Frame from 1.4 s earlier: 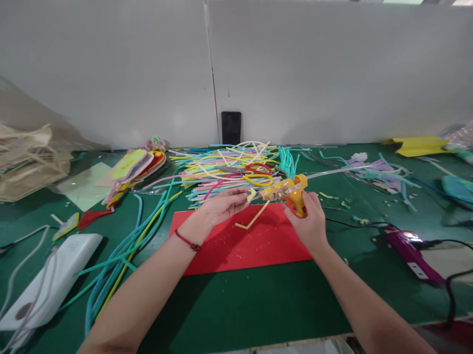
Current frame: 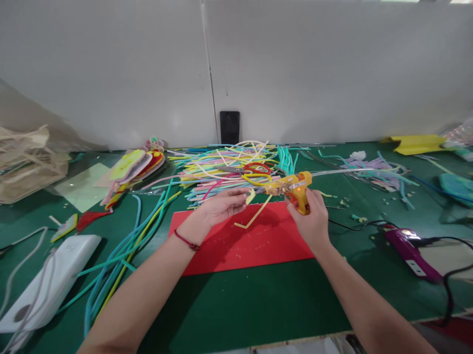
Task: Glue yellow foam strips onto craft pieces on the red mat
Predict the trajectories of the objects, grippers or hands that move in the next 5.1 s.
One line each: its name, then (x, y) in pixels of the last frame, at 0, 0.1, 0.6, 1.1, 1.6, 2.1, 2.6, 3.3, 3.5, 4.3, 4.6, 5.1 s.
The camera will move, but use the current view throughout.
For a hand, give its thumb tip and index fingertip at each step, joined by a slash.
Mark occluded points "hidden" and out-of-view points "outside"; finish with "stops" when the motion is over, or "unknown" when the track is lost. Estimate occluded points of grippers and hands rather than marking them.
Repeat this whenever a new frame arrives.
orange hot glue gun: (296, 185) (296, 185) (296, 185) (296, 185) (299, 183) (314, 184) (307, 192) stops
small yellow craft piece: (250, 197) (250, 197) (252, 198) (252, 198) (252, 199) (248, 200) (254, 207) (245, 210) (244, 209) (242, 221) (243, 223) (245, 225)
left hand: (247, 198)/(249, 193) (248, 198)/(249, 192) (249, 199)/(250, 193) (251, 200)/(252, 195) (252, 199)/(251, 195) (248, 199)/(248, 197) (252, 207)/(251, 202) (244, 207)/(245, 205) (243, 207)/(244, 206) (242, 218)/(245, 218) (243, 220)/(246, 220) (244, 221)/(248, 222)
right hand: (288, 200)/(294, 193) (288, 200)/(294, 193) (288, 200)/(294, 194) (289, 199)/(294, 194) (291, 196)/(298, 187) (305, 191)/(311, 190) (301, 196)/(312, 193) (268, 207)/(264, 203) (264, 209)/(259, 206) (263, 215)/(258, 212) stops

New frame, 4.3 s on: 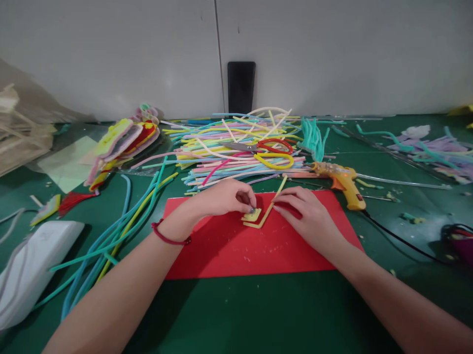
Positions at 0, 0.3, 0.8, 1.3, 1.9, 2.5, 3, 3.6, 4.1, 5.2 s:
bent yellow strip: (271, 206) (270, 206) (270, 206) (272, 205) (271, 206) (271, 204) (266, 217) stops
left hand: (252, 211)/(256, 211) (253, 213)/(257, 213) (255, 214)/(259, 215) (256, 218)/(260, 219) (260, 203)/(258, 212) (243, 220)/(245, 220) (247, 225)/(247, 222) (242, 218)/(245, 220) stops
right hand: (279, 207)/(272, 203) (277, 207)/(270, 205) (278, 208)/(271, 204) (278, 208)/(271, 205) (279, 206)/(272, 203) (273, 216)/(264, 217) (271, 217)/(263, 219) (271, 217)/(263, 220) (271, 217)/(264, 220) (269, 224)/(262, 219)

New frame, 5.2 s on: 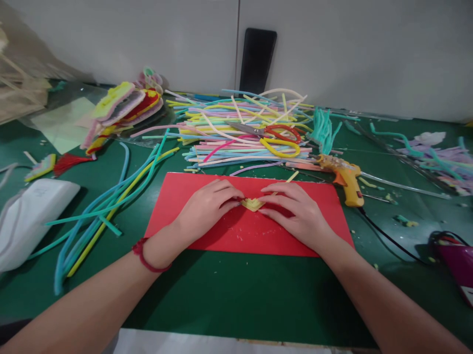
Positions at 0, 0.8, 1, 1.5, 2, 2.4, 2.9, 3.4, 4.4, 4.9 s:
bent yellow strip: (265, 202) (272, 197) (272, 197) (268, 201) (271, 197) (271, 197) (271, 197) (267, 204) (267, 204) (273, 196)

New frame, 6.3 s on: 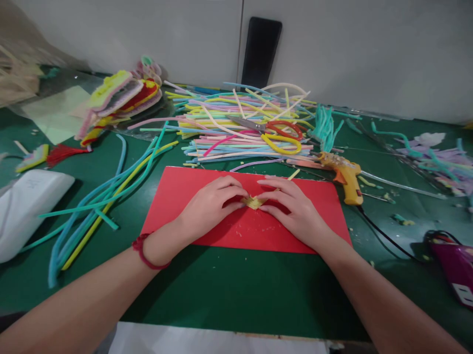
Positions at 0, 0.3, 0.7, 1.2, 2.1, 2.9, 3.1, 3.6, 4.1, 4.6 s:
small yellow craft piece: (254, 203) (254, 202) (255, 203) (254, 203) (258, 185) (251, 182) (250, 181) (247, 183) stops
bent yellow strip: (267, 200) (267, 200) (271, 197) (268, 200) (272, 186) (266, 185) (265, 185) (276, 182) (271, 183) (270, 185)
scissors with red and yellow handles: (269, 132) (269, 132) (269, 132) (269, 132) (269, 132) (269, 132) (269, 132) (269, 132) (269, 133) (279, 124)
left hand: (244, 200)/(248, 199) (245, 199)/(248, 197) (243, 200)/(246, 199) (244, 198)/(247, 194) (244, 197)/(248, 192) (261, 177)/(258, 174) (258, 183)/(255, 182) (254, 187)/(252, 186) (251, 184)/(252, 184) (253, 183)/(252, 184)
right hand: (265, 204)/(256, 201) (266, 203)/(258, 200) (276, 195)/(270, 195) (276, 196)/(269, 200) (279, 184)/(274, 186) (274, 183)/(267, 185) (273, 184)/(266, 186) (294, 148)/(284, 145) (262, 137)/(264, 129) (275, 128)/(277, 119)

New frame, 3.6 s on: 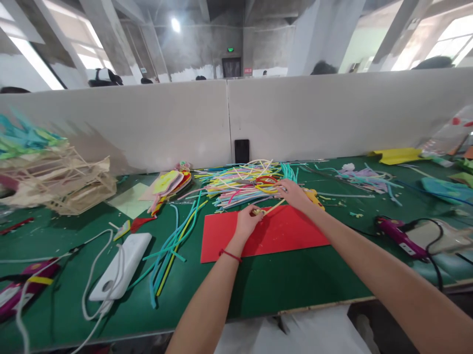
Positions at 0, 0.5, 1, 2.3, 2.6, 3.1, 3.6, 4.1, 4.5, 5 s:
right hand: (276, 188)/(271, 188) (258, 186)/(258, 182) (264, 180)/(263, 175) unknown

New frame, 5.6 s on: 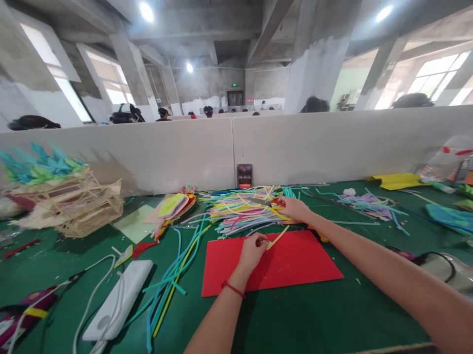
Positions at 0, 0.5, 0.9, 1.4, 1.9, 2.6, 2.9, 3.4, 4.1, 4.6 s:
small yellow craft piece: (262, 243) (265, 245) (254, 220) (250, 205) (252, 205) (258, 206) (258, 204) (255, 202) (257, 206) (257, 206)
bent yellow strip: (277, 239) (274, 244) (270, 213) (271, 193) (275, 192) (277, 195) (278, 196) (284, 200) (295, 205) (295, 205)
scissors with red and yellow handles: (275, 206) (290, 229) (292, 226) (280, 231) stops
left hand: (266, 243)/(268, 242) (268, 246)/(268, 243) (262, 220)/(257, 219) (255, 203)/(251, 202) (256, 203)/(254, 202) (268, 207)/(262, 208) (266, 206)/(262, 209) (261, 205)/(258, 210) (261, 210)/(262, 212) (260, 210)/(261, 212)
right hand: (273, 210)/(275, 205) (279, 221)/(281, 238) (280, 222)/(282, 239) (271, 238)/(275, 241) (271, 240)/(276, 245) (270, 239)/(274, 244) (270, 239)/(275, 245) (274, 235)/(273, 242) (272, 240)/(275, 245) (271, 240)/(275, 245)

